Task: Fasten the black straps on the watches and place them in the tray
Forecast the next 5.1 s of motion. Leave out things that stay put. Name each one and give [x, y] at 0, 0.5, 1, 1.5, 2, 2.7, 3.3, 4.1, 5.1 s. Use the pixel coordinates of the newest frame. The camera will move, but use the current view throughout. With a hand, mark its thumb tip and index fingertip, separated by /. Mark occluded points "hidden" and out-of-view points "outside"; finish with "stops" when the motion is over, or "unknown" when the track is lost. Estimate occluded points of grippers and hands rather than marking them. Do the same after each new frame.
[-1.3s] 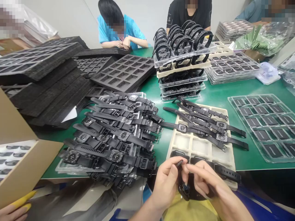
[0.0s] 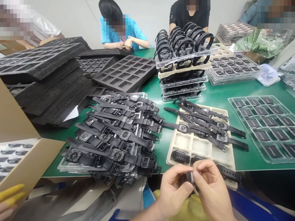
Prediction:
black smartwatch with strap: [190, 178] [185, 180] [190, 205] [199, 193] [194, 191] [198, 176] [197, 172] [192, 184] [197, 181]
left hand: [191, 186]/[193, 172] [180, 175]/[185, 166] [190, 185]/[195, 196] [195, 186]/[204, 196] [190, 183]/[202, 194] [193, 185]/[199, 172] [190, 181]/[199, 176] [197, 197]/[202, 189] [198, 192]/[198, 178]
right hand: [194, 170]/[199, 171] [194, 185]/[185, 182] [194, 181]/[188, 183] [201, 149]/[193, 155] [198, 145]/[190, 151] [195, 176]/[188, 170] [198, 178]/[187, 169] [190, 198]/[186, 175] [207, 189]/[199, 175]

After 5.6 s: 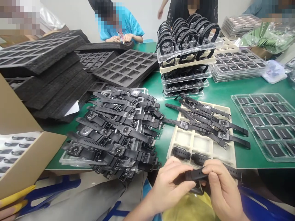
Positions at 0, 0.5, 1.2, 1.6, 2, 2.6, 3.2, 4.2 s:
black smartwatch with strap: [196, 179] [195, 177] [194, 178] [194, 179] [193, 179] [189, 175] [195, 184] [237, 165]
left hand: [197, 184]/[196, 172] [197, 184]/[196, 170] [194, 182]/[193, 169] [195, 183]/[195, 169] [196, 182]/[196, 168] [194, 181]/[191, 169] [189, 182]/[195, 177] [192, 181]/[196, 177]
right hand: [209, 174]/[201, 174] [206, 176]/[199, 175] [202, 176]/[195, 176] [202, 179]/[194, 178] [199, 180]/[191, 178] [199, 178]/[190, 173] [193, 187]/[190, 171] [235, 166]/[232, 160]

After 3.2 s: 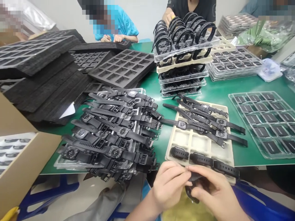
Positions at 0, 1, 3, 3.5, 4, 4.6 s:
black smartwatch with strap: [194, 184] [235, 164] hidden [225, 149] stops
black smartwatch with strap: [222, 134] [222, 134] [208, 193] [170, 170] [199, 180] [197, 180]
left hand: [188, 182]/[193, 177] [190, 181]/[194, 177] [189, 202]/[206, 194] [167, 155]/[172, 153] [193, 190]/[197, 185] [199, 190]/[199, 176]
right hand: [191, 187]/[189, 171] [233, 165]/[230, 159] [217, 183]/[210, 186] [244, 114]/[230, 124] [210, 186]/[197, 175] [198, 176]/[192, 176]

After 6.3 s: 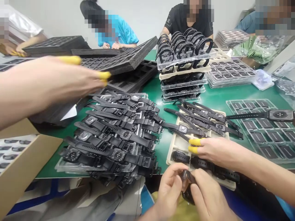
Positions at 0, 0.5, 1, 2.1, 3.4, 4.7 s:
black smartwatch with strap: [187, 184] [186, 183] [187, 183] [182, 176] [196, 190] [199, 173]
left hand: [178, 178]/[186, 171] [177, 173]/[186, 168] [178, 175]/[186, 168] [178, 173]/[181, 165] [192, 180]/[201, 193] [192, 185]/[200, 180]
right hand: [202, 143]/[201, 153] [206, 152]/[204, 156] [191, 152]/[189, 147] [192, 178]/[184, 175] [196, 147]/[189, 152] [200, 171]/[200, 187]

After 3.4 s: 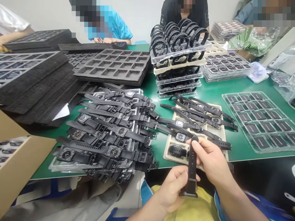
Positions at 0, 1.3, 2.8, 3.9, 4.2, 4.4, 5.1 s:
black smartwatch with strap: [191, 181] [194, 165] [188, 175] [193, 175] [194, 175] [198, 174] [193, 173]
left hand: [187, 172]/[197, 184] [188, 177]/[195, 171] [197, 187]/[193, 169] unknown
right hand: [191, 140]/[185, 145] [196, 163]/[196, 179] [194, 177]/[195, 182] unknown

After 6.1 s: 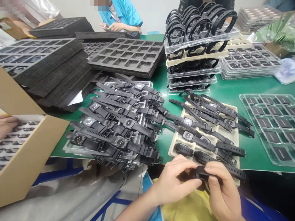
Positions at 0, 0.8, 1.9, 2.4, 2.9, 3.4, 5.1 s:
black smartwatch with strap: [201, 174] [197, 174] [200, 182] [205, 191] [214, 190] [230, 131] [244, 132]
black smartwatch with strap: [229, 123] [229, 123] [229, 123] [229, 123] [229, 123] hidden [250, 146]
left hand: [201, 183]/[202, 173] [200, 183]/[197, 167] [200, 185]/[202, 178] [201, 189]/[204, 186] [204, 194]/[206, 189] [194, 186]/[195, 188] [209, 197]/[211, 175]
right hand: [211, 177]/[204, 173] [208, 180]/[197, 165] [200, 183]/[195, 170] [195, 196]/[199, 187] [211, 198]/[210, 199] [227, 128]/[224, 127] [252, 150]/[243, 145]

